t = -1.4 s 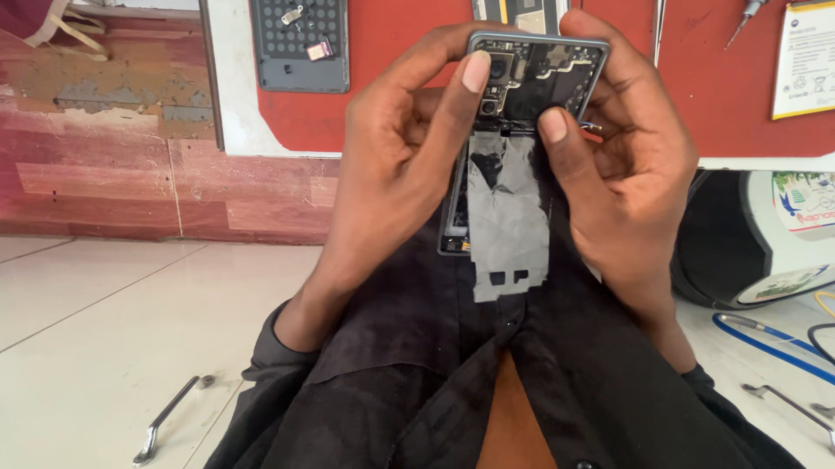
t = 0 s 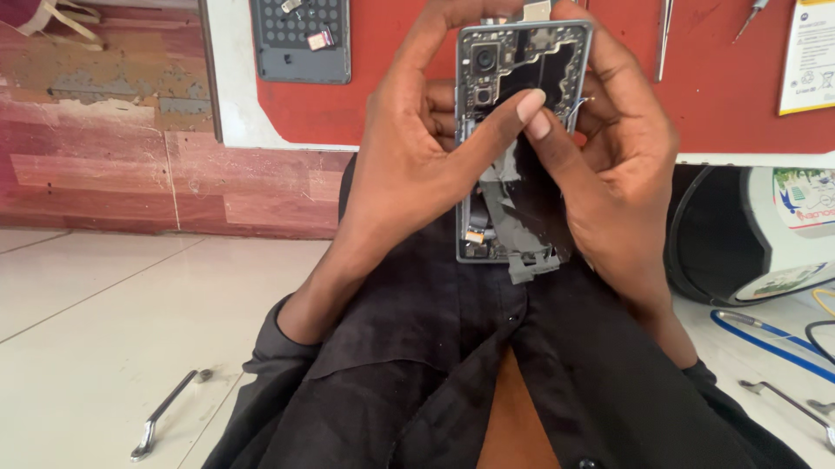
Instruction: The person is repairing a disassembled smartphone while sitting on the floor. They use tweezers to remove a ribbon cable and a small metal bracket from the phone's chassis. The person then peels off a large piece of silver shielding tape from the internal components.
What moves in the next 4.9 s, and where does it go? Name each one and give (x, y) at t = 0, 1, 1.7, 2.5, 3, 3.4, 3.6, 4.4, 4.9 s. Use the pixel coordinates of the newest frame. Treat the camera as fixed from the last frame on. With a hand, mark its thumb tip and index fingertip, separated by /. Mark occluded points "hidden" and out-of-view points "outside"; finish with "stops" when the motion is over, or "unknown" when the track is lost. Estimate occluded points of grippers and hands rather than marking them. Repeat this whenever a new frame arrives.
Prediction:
opened smartphone with silver foil: (519, 141) (506, 145) (511, 155) (506, 151) stops
left hand: (532, 105)/(487, 6) (540, 119)/(513, 27) (544, 113)/(535, 98) (548, 113)/(531, 100) (542, 119)/(531, 107) (542, 116)/(528, 108) (539, 113)/(531, 100) (557, 129)/(537, 97) (544, 120)/(532, 103)
right hand: (526, 113)/(564, 21) (576, 107)/(605, 59) (583, 114)/(587, 103) (583, 100)/(585, 92) (581, 92)/(581, 87) (581, 103)/(579, 92) (587, 117)/(589, 96) (587, 104)/(590, 91) (586, 114)/(595, 88)

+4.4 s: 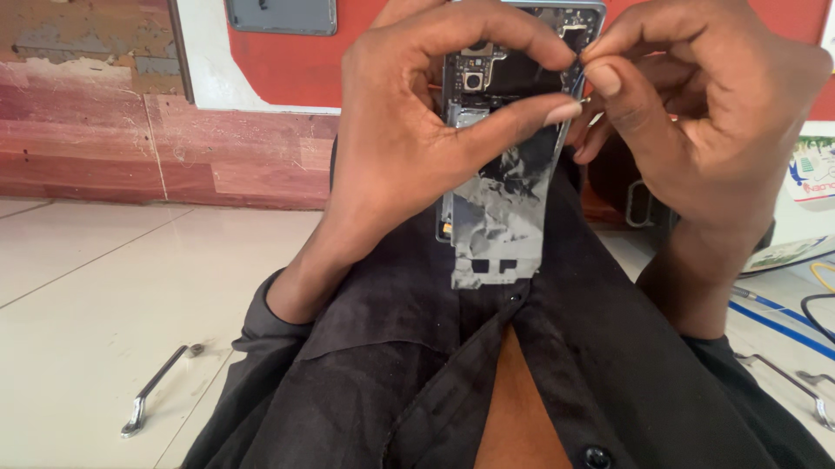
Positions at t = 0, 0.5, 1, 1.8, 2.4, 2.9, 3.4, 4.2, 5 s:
opened smartphone with silver foil: (509, 125) (510, 123) (508, 121) (499, 112) (499, 115) (494, 114) (495, 112) (496, 113) (498, 119)
left hand: (573, 103)/(551, 64) (557, 92)/(545, 71) (549, 95)/(531, 30) (542, 91)/(509, 10) (543, 90)/(507, 25) (539, 88)/(507, 23) (538, 83)/(511, 19) (533, 68)/(502, 10) (550, 63)/(518, 27)
right hand: (606, 73)/(609, 59) (605, 85)/(616, 55) (593, 78)/(610, 53) (576, 71)/(593, 50) (576, 71)/(592, 48) (573, 69)/(587, 50) (570, 68)/(581, 48) (588, 65)/(635, 8) (569, 73)/(624, 32)

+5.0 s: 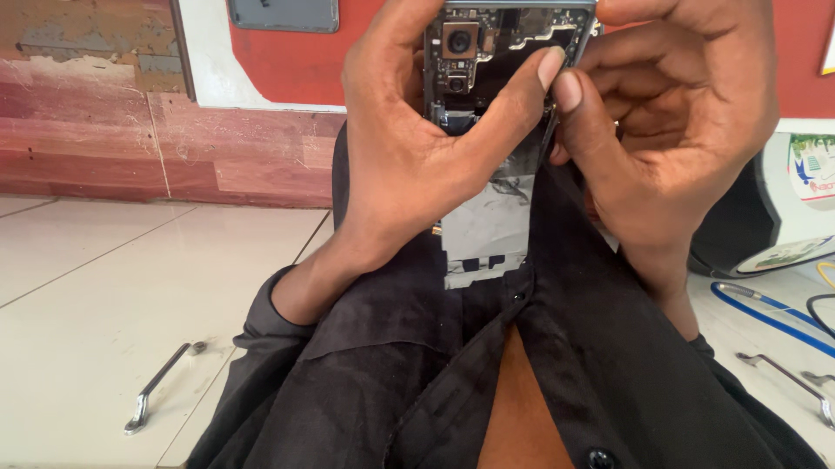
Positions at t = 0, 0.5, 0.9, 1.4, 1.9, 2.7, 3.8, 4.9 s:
opened smartphone with silver foil: (498, 120) (490, 113) (494, 115) (490, 114) (486, 112) (478, 114) (489, 117) (493, 117)
left hand: (550, 64)/(518, 29) (532, 54)/(506, 26) (535, 61)/(504, 27) (533, 61)/(497, 13) (526, 55)/(491, 20) (518, 47)/(484, 24) (523, 43)/(497, 34) (535, 50)/(514, 30)
right hand: (569, 74)/(624, 33) (570, 87)/(592, 55) (589, 98)/(580, 63) (558, 77)/(580, 50) (560, 84)/(595, 36) (557, 102)/(593, 52) (574, 52)/(583, 44) (578, 75)/(586, 55)

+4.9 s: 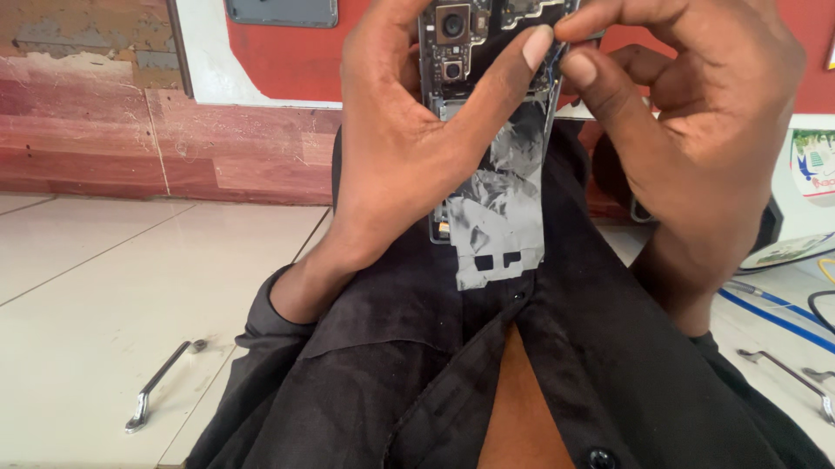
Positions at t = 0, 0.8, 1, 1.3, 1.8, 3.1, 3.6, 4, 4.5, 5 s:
opened smartphone with silver foil: (493, 115) (492, 104) (493, 101) (504, 106) (496, 113) (479, 115) stops
left hand: (537, 46)/(515, 26) (537, 45)/(520, 22) (542, 47)/(524, 23) (545, 53)/(527, 15) (547, 54)/(522, 32) (523, 49)/(492, 43) (515, 44)/(485, 48) (520, 53)/(489, 48) (525, 60)/(493, 25) (514, 54)/(491, 22)
right hand: (580, 71)/(588, 51) (564, 78)/(574, 58) (576, 74)/(577, 67) (588, 78)/(599, 63) (566, 67)/(618, 19) (525, 77)/(578, 17) (527, 82)/(578, 9) (524, 86)/(567, 21) stops

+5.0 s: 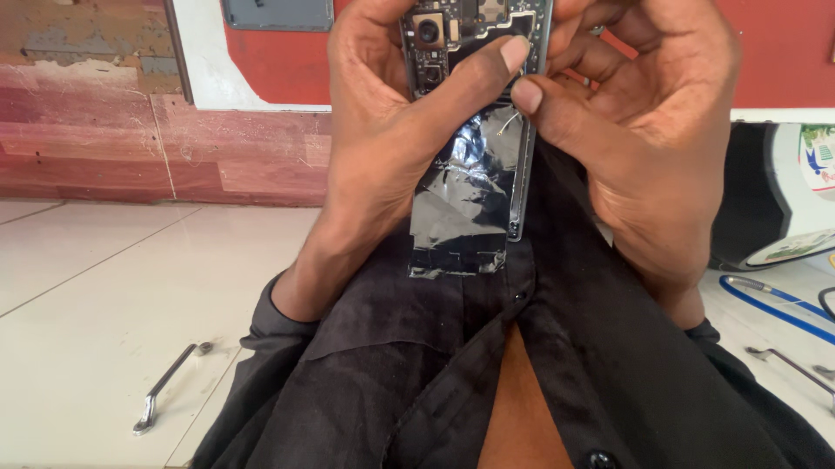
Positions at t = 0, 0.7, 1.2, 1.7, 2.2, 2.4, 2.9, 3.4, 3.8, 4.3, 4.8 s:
left hand: (504, 55)/(480, 23) (513, 63)/(485, 28) (518, 64)/(492, 29) (515, 59)/(491, 36) (513, 68)/(479, 32) (514, 71)/(485, 36) (514, 70)/(481, 36) (516, 71)/(482, 36) (516, 73)/(482, 37) (517, 73)/(481, 38) (520, 71)/(491, 41)
right hand: (516, 80)/(555, 19) (518, 90)/(555, 14) (526, 78)/(569, 15) (523, 81)/(572, 9) (519, 84)/(567, 8) (520, 88)/(565, 18) (520, 89)/(569, 8) (523, 90)/(568, 15) (523, 86)/(566, 15) (521, 87)/(569, 10) (526, 79)/(592, 16)

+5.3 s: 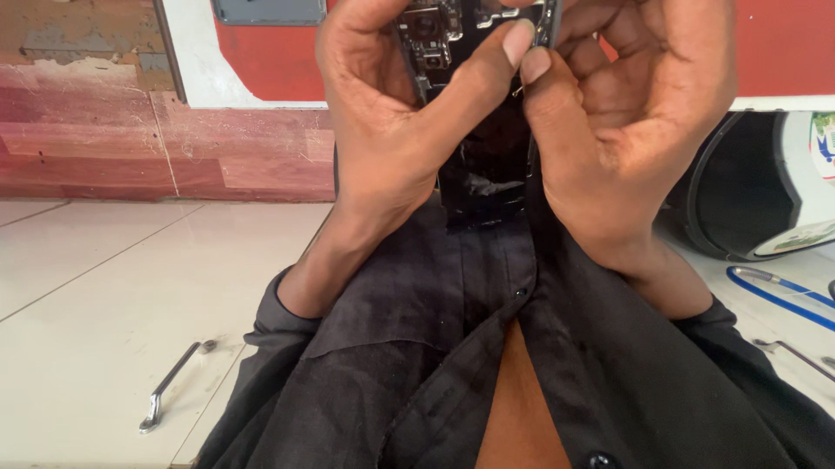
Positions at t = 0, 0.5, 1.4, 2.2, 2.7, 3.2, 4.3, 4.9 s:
opened smartphone with silver foil: (480, 89) (484, 83) (511, 89) (513, 85) (513, 90) (505, 90) (505, 92) (506, 83)
left hand: (511, 41)/(484, 17) (512, 41)/(485, 11) (530, 11)/(504, 4) outside (482, 29)/outside (512, 13)/outside outside outside
right hand: (529, 53)/outside (533, 50)/outside (552, 76)/outside (557, 69)/(618, 8) (565, 92)/(630, 15) (560, 91)/(634, 17) (542, 63)/(561, 9) (546, 46)/(566, 17)

